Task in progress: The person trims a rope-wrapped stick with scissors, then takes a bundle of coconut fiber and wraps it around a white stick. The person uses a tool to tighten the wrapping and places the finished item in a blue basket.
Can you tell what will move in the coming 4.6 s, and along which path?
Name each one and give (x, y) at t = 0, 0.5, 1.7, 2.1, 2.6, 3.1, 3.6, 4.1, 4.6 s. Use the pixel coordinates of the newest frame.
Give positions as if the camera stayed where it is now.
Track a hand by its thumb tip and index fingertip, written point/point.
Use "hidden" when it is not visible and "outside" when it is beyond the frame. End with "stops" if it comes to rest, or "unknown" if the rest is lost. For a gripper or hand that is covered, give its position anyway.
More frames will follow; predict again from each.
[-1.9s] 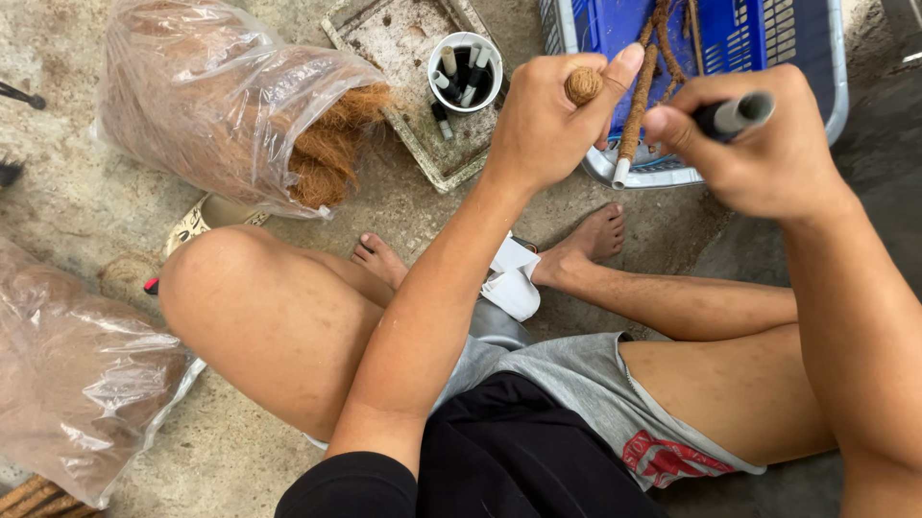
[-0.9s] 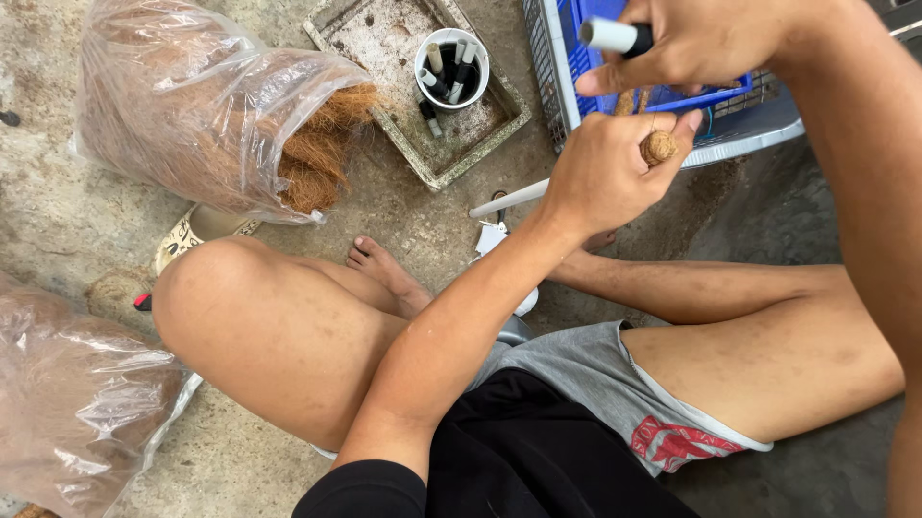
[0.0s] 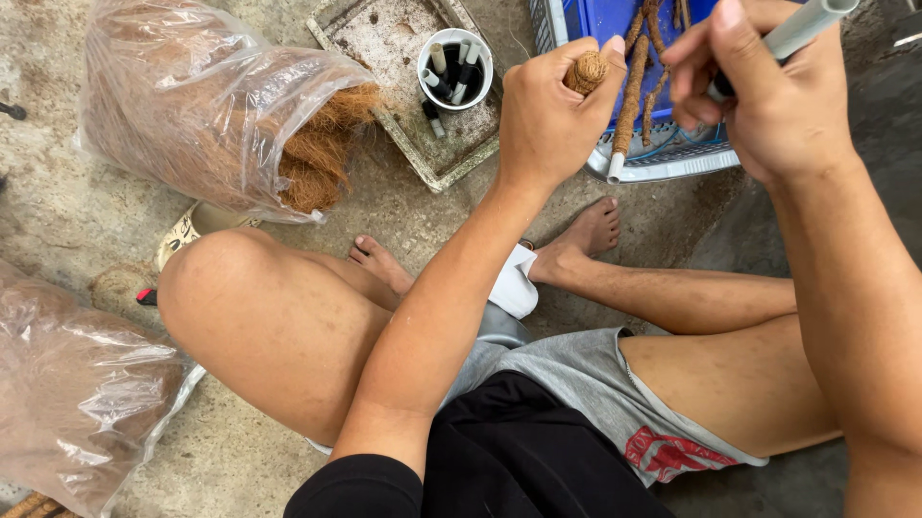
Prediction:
white stick wrapped in coconut fiber: (585, 73) (625, 80) (620, 91) (581, 64) (527, 195) (669, 160) (602, 83) (484, 31) (604, 61)
gray tube spool of black thread: (778, 46) (573, 203) (799, 61) (755, 101) (532, 168) (647, 31) (761, 49) (777, 68) (479, 280)
left hand: (624, 45)/(585, 99) (668, 44)/(622, 103) (662, 74)/(636, 114) (620, 38)/(587, 92) (706, 119)/(683, 138) (708, 145)/(683, 165) (651, 85)/(622, 117) (529, 17)/(516, 57) (636, 49)/(619, 79)
right hand: (722, 13)/(691, 73) (636, 175)/(654, 183) (774, 33)/(723, 104) (677, 93)/(675, 123) (602, 146)/(615, 145) (621, 73)/(674, 68) (719, 26)/(697, 88) (755, 26)/(725, 77) (515, 239)/(538, 242)

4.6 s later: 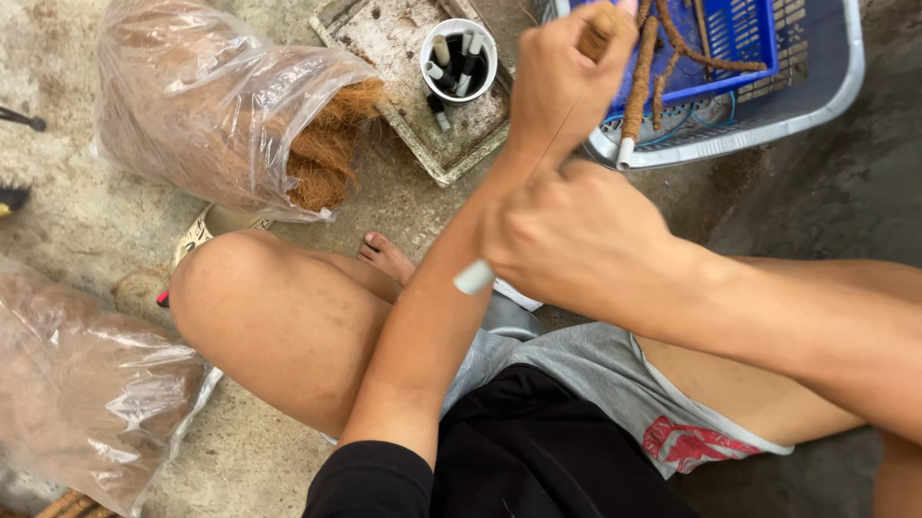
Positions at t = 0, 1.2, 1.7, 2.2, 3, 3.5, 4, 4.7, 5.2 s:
white stick wrapped in coconut fiber: (596, 36) (541, 33) (516, 181) (659, 111) (544, 38) (592, 54) (656, 130) (556, 64) (519, 31)
gray tube spool of black thread: (480, 273) (681, 129) (514, 130) (583, 108) (722, 62) (501, 191) (593, 37) (704, 18) (559, 218)
left hand: (629, 20)/(614, 53) (582, 10)/(551, 58) (708, 94)/(693, 71) (695, 111)/(686, 83) (587, 17)/(562, 38) (623, 49)/(600, 71) (678, 140)/(673, 104) (598, 65)/(579, 99) (557, 8)/(537, 61)
right hand: (514, 230)/(537, 231) (634, 107)/(691, 143) (575, 130)/(593, 83) (640, 46)/(692, 57) (646, 56)/(643, 101) (558, 204)/(588, 175) (603, 92)/(621, 73) (663, 9)/(652, 63) (544, 216)/(565, 207)

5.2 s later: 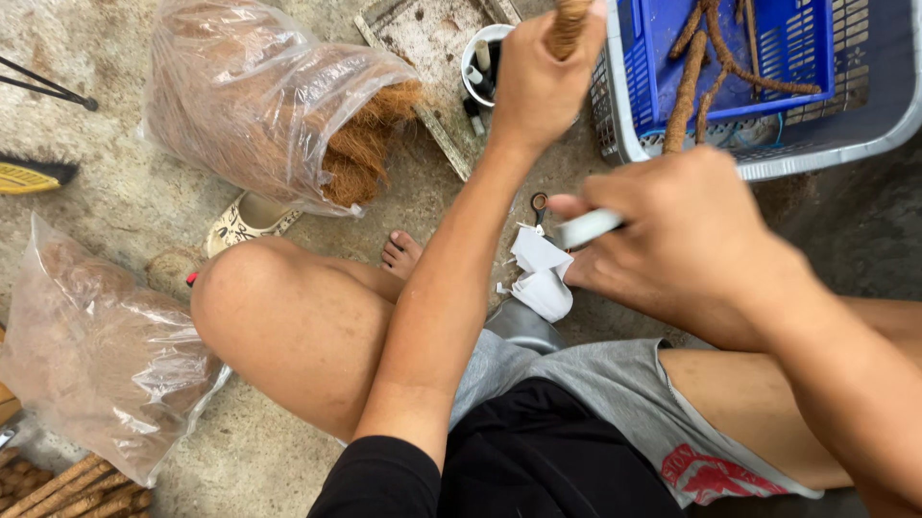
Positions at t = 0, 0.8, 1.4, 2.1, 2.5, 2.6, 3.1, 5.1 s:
white stick wrapped in coconut fiber: (565, 32) (719, 186) (619, 52) (664, 44) (713, 162) (715, 169) (642, 86) (727, 205)
gray tube spool of black thread: (594, 224) (700, 128) (783, 54) (536, 141) (618, 76) (636, 58) (717, 64) (612, 84)
left hand: (607, 9)/(581, 62) (730, 193)/(739, 158) (656, 56)/(623, 90) (686, 63)/(662, 61) (728, 167)/(735, 131) (724, 177)/(732, 136) (671, 92)/(661, 96) (739, 208)/(751, 173)
right hand: (579, 221)/(601, 214) (628, 77)/(672, 77) (721, 54)/(727, 109) (598, 141)/(615, 147) (634, 110)/(659, 104) (640, 118)/(664, 115) (713, 41)/(690, 85) (637, 102)/(695, 113)

